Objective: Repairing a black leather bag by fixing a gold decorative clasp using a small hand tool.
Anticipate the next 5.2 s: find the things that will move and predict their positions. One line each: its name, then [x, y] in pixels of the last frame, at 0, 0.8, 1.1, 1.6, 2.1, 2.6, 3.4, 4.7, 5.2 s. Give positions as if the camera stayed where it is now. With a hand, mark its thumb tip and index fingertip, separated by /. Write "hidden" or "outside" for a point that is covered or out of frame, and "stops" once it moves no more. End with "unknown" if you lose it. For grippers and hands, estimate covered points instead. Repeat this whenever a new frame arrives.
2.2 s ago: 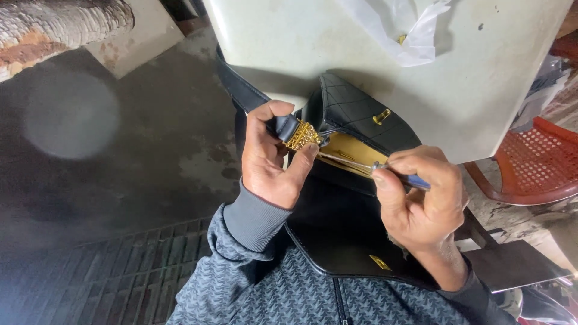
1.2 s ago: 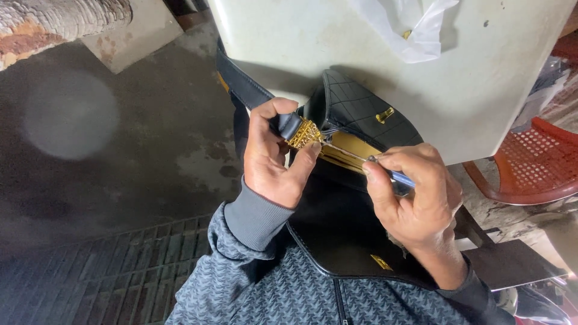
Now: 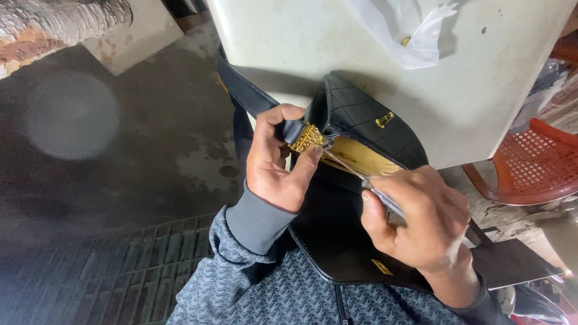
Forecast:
black leather handbag: [348, 179] [346, 191] [349, 197] [369, 222] [479, 226] [450, 208] [450, 176] hidden hidden
black strap with gold clasp: [269, 108] [269, 106] [273, 110] [303, 129] [462, 98] [415, 93] [336, 107] hidden hidden
small blue-handled screwdriver: [368, 183] hidden hidden hidden hidden hidden [487, 57] hidden hidden
left hand: [317, 146]/[300, 115] [319, 152]/[302, 117] [325, 157]/[307, 120] [355, 178]/[352, 140] [450, 170]/[493, 111] [414, 147]/[429, 95] [398, 167]/[391, 123] unknown
right hand: [365, 193]/[378, 180] [339, 151]/[334, 130] [339, 150]/[334, 133] [370, 172]/[370, 159] [503, 182]/[484, 172] [482, 157]/[479, 155] [470, 33]/[466, 35] [519, 174]/[501, 163] [417, 123]/[415, 124]

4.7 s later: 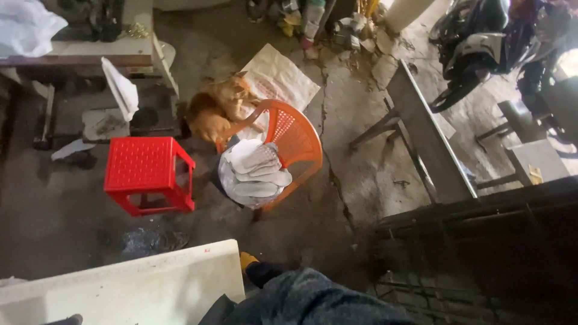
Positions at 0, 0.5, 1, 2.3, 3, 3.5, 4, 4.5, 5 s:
right hand: [186, 300]/[193, 291] [211, 303]/[219, 287] outside outside outside outside outside outside outside

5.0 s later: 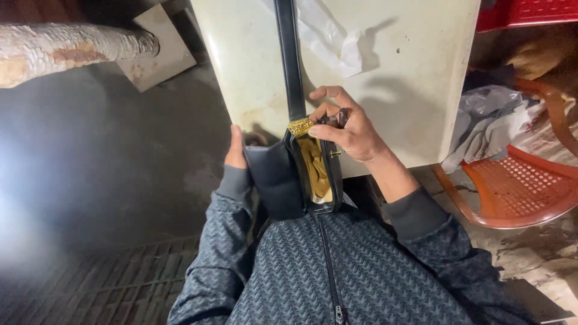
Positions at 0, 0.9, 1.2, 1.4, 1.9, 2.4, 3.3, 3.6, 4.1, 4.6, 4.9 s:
black strap with gold clasp: [293, 72] [290, 79] [289, 83] [289, 84] [288, 86] [283, 91] [276, 87] stops
small blue-handled screwdriver: [339, 117] [327, 117] [327, 119] [327, 121] [327, 124] [322, 127] [312, 114] [309, 119] [309, 125] [308, 122] [302, 130]
left hand: [235, 126]/[270, 140] [280, 141]/[270, 106] [283, 139]/[273, 100] [289, 138]/[276, 99] [288, 134]/[276, 115] [282, 137]/[267, 126] [276, 132]/[268, 125] [275, 132]/[268, 129] [275, 129]/[270, 126] [273, 131]/[263, 119] [274, 129]/[265, 121]
right hand: [310, 131]/[314, 94] [300, 129]/[303, 97] [301, 130]/[306, 96] [303, 130]/[306, 98] [307, 131]/[307, 98] [307, 137]/[300, 101] [293, 131]/[289, 99] [292, 133]/[288, 108] [295, 133]/[287, 125] [289, 126]/[287, 120] [285, 128]/[274, 123]

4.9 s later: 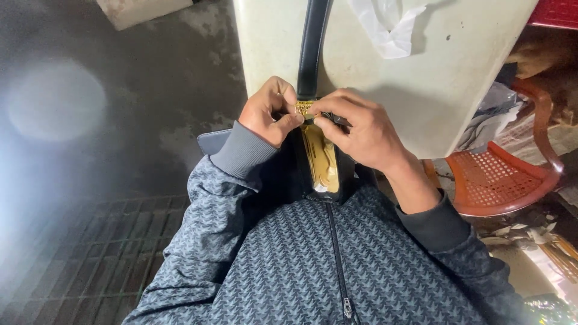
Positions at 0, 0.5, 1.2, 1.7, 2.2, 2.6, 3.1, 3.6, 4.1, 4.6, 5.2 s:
small blue-handled screwdriver: [339, 120] [340, 125] [339, 120] [339, 117] [344, 113] [345, 111] [344, 108] [344, 110] [339, 127] [337, 123] hidden
right hand: [317, 115]/[308, 108] [317, 114]/[312, 109] [319, 109]/[315, 105] [321, 108]/[322, 102] [322, 106]/[321, 103] [322, 106]/[322, 103] [321, 105]/[323, 102] [320, 107]/[321, 104] [320, 112]/[314, 115] [318, 111]/[315, 103] [314, 119]/[316, 116]

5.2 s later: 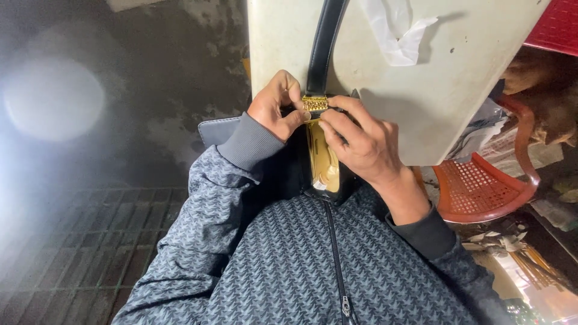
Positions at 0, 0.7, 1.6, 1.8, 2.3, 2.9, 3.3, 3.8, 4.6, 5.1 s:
right hand: [322, 121]/[323, 118] [332, 116]/[321, 112] [332, 114]/[322, 115] [331, 115]/[323, 115] [329, 116]/[322, 115] [334, 117]/[335, 107] [331, 114]/[335, 109] [333, 110]/[335, 110] [330, 106]/[336, 104] [337, 111]/[335, 110]

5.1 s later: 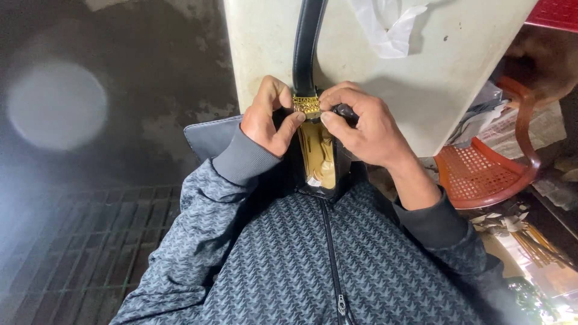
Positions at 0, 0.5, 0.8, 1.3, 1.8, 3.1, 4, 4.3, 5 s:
black leather handbag: [313, 158] [314, 157] [316, 156] [316, 156] [317, 154] [320, 147] [333, 141] [329, 144] [343, 143]
black strap with gold clasp: [303, 59] [301, 58] [301, 57] [301, 56] [303, 56] [306, 50] [310, 48] [310, 31] [322, 9]
small blue-handled screwdriver: [344, 112] [343, 112] [344, 112] [345, 112] [345, 115] [345, 111] [404, 97] [438, 94] [422, 99]
left hand: [301, 110]/[287, 104] [303, 111]/[289, 103] [302, 112]/[294, 101] [308, 128]/[308, 84] [301, 111]/[295, 63] [310, 108]/[307, 62] [317, 105]/[308, 81] [309, 105]/[296, 83] [315, 108]/[305, 86]
right hand: [324, 112]/[323, 111] [316, 113]/[321, 106] [321, 115]/[324, 108] [320, 113]/[325, 107] [321, 114]/[325, 107] [324, 109]/[329, 103] [382, 92]/[382, 77] [427, 90]/[424, 79] [452, 43]/[453, 39]

